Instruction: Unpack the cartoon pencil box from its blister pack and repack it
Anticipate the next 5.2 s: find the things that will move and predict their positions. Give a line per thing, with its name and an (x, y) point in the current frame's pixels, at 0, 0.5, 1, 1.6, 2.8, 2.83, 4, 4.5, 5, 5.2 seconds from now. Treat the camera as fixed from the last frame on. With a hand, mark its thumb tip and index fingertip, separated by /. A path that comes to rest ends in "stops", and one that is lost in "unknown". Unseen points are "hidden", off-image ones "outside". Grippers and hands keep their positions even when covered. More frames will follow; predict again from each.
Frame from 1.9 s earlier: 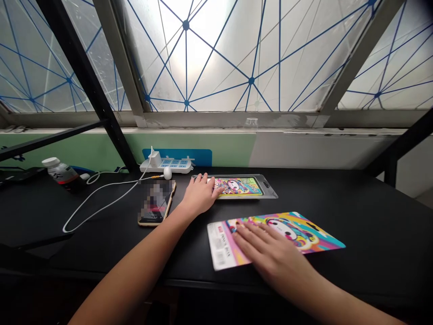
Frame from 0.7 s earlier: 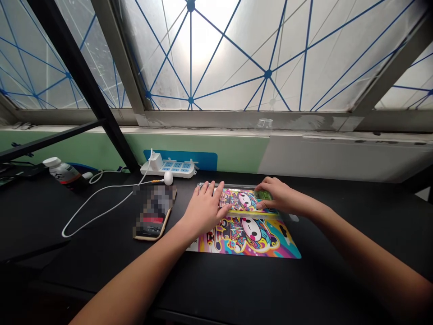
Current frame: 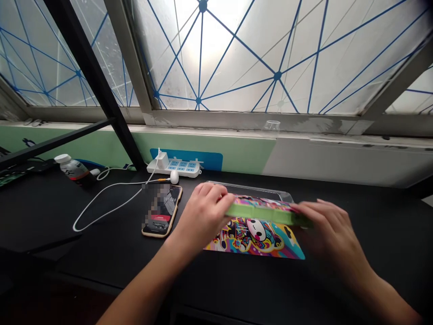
green cartoon pencil box: (257, 211) (251, 247) (260, 247) (264, 247) (247, 246) (247, 246) (255, 249) (257, 246) (254, 195) (249, 201)
left hand: (232, 215)/(234, 204) (222, 265)/(221, 232) (219, 267)/(215, 222) (226, 262)/(216, 232) (220, 257)/(209, 215) (221, 256)/(208, 214) (202, 244)/(206, 223) (219, 265)/(203, 218) (229, 202)/(221, 177) (225, 204)/(218, 187)
right hand: (294, 224)/(289, 210) (289, 271)/(284, 249) (297, 266)/(289, 241) (323, 285)/(306, 253) (244, 230)/(243, 230) (245, 229)/(244, 229) (309, 277)/(303, 248) (307, 276)/(305, 249) (292, 214)/(287, 201) (283, 216)/(276, 206)

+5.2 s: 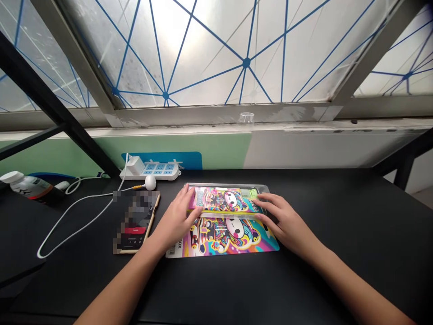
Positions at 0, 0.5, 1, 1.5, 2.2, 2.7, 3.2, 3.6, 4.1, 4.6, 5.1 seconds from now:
green cartoon pencil box: (226, 200) (225, 201) (207, 195) (207, 195) (209, 205) (209, 208) (210, 210) (210, 210) (213, 215) (228, 228) (227, 228)
clear plastic blister tray: (230, 201) (230, 202) (211, 197) (209, 196) (210, 207) (210, 210) (213, 213) (213, 212) (216, 217) (231, 228) (229, 228)
cartoon printed backing card: (223, 237) (223, 236) (259, 234) (258, 237) (280, 226) (287, 221) (307, 219) (310, 222) (305, 230) (295, 233) (297, 234)
left hand: (201, 207)/(196, 189) (212, 218)/(212, 197) (198, 206)/(194, 195) (204, 207)/(201, 191) (207, 209)/(202, 204) (207, 213)/(205, 203) (206, 214)/(206, 202) (207, 219)/(207, 204) (213, 238)/(213, 208) (214, 231)/(220, 209) (168, 193)/(187, 185)
right hand: (259, 212)/(252, 202) (236, 271)/(223, 243) (267, 250)/(261, 235) (250, 223)/(256, 215) (263, 203)/(279, 213) (265, 197)/(269, 201) (274, 198)/(281, 202) (278, 197)/(285, 201) (270, 202)/(279, 209) (264, 204)/(272, 211) (272, 215)/(273, 205)

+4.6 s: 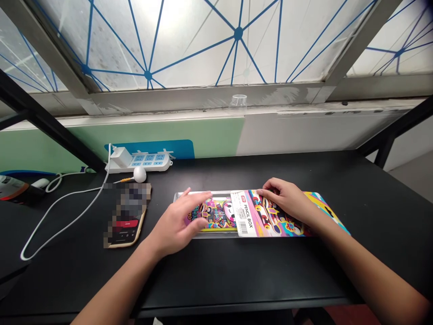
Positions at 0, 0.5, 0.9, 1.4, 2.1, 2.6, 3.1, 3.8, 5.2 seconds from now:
green cartoon pencil box: (222, 215) (221, 215) (210, 210) (212, 209) (222, 208) (222, 209) (221, 210) (186, 212) hidden
clear plastic blister tray: (225, 215) (224, 214) (212, 211) (214, 210) (227, 209) (227, 209) (223, 211) (184, 214) hidden
cartoon printed backing card: (287, 214) (289, 214) (276, 203) (271, 205) (313, 209) (308, 210) (285, 211) (252, 209) (230, 209)
left hand: (208, 219)/(214, 196) (157, 183)/(178, 174) (153, 182)/(172, 172) (203, 206)/(203, 189) (203, 208)/(205, 190) (204, 207)/(204, 190) (209, 209)/(210, 193) (161, 186)/(187, 176) (183, 186)/(177, 179)
right hand: (257, 189)/(265, 195) (265, 199)/(265, 190) (234, 193)/(232, 183) (244, 187)/(254, 190) (282, 190)/(287, 196) (273, 190)/(275, 193) (252, 190)/(256, 191) (218, 191)/(223, 187) (263, 196)/(266, 193)

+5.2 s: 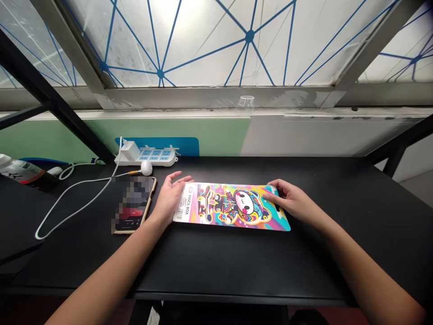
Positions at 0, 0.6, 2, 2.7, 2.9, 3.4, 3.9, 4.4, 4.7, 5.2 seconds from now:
green cartoon pencil box: hidden (236, 203) (229, 222) (228, 226) hidden hidden hidden (197, 213) (202, 213) (198, 206)
clear plastic blister tray: hidden (240, 205) (234, 222) (230, 229) hidden hidden hidden (194, 214) (197, 214) (193, 207)
cartoon printed backing card: (231, 206) (241, 214) (236, 218) (229, 212) (230, 216) (239, 214) (239, 214) (262, 217) (270, 218) (263, 213)
left hand: (188, 180)/(181, 174) (176, 193)/(181, 198) (192, 233)/(178, 201) (155, 220)/(158, 207) (163, 218)/(161, 209) (179, 223)/(176, 210) (179, 223)/(176, 212) (186, 226)/(182, 215) (185, 225)/(182, 215) (190, 203)/(191, 194)
right hand: (264, 196)/(268, 193) (294, 220)/(308, 227) (275, 234)/(290, 203) (274, 238)/(281, 225) (274, 241)/(273, 225) (233, 239)/(233, 213) (218, 245)/(207, 218) (244, 248)/(233, 222) (269, 242)/(261, 220) (235, 233)/(230, 207)

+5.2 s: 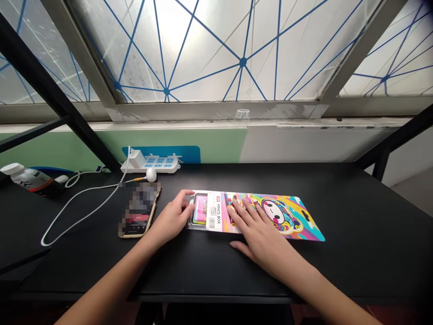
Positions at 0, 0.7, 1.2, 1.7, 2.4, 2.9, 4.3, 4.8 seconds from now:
green cartoon pencil box: (201, 209) (215, 202) (222, 201) (210, 196) (224, 189) (226, 189) (219, 188) (220, 188)
clear plastic blister tray: (197, 210) (213, 201) (221, 202) (212, 197) (227, 191) (227, 192) (220, 195) (222, 203)
cartoon printed backing card: (262, 215) (280, 205) (282, 205) (308, 203) (235, 222) stops
left hand: (193, 206)/(195, 198) (184, 198)/(186, 191) (219, 202)/(219, 186) (217, 200)/(218, 186) (229, 193)/(231, 181) (229, 193)/(230, 181) (209, 195)/(209, 181) (207, 192)/(203, 172)
right hand: (237, 235)/(231, 210) (255, 215)/(241, 197) (265, 210)/(246, 196) (293, 203)/(273, 185) (205, 239)/(199, 219) (206, 238)/(195, 222) (236, 193)/(238, 180) (236, 193)/(241, 182)

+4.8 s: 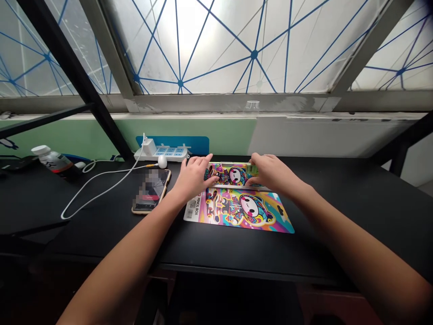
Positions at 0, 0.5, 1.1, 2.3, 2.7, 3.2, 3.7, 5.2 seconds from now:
green cartoon pencil box: (229, 174) (245, 197) (239, 211) (242, 214) (242, 210) (239, 206) (229, 206) (240, 211)
left hand: (216, 177)/(213, 158) (217, 202)/(223, 189) (208, 220)/(203, 191) (209, 219)/(194, 190) (204, 211)/(201, 210) (204, 211)/(199, 194) (204, 214)/(197, 192) (201, 218)/(197, 194)
right hand: (244, 180)/(250, 169) (276, 202)/(267, 193) (267, 230)/(266, 205) (287, 222)/(274, 197) (278, 213)/(275, 199) (271, 201)/(276, 202) (231, 200)/(235, 196) (283, 256)/(274, 206)

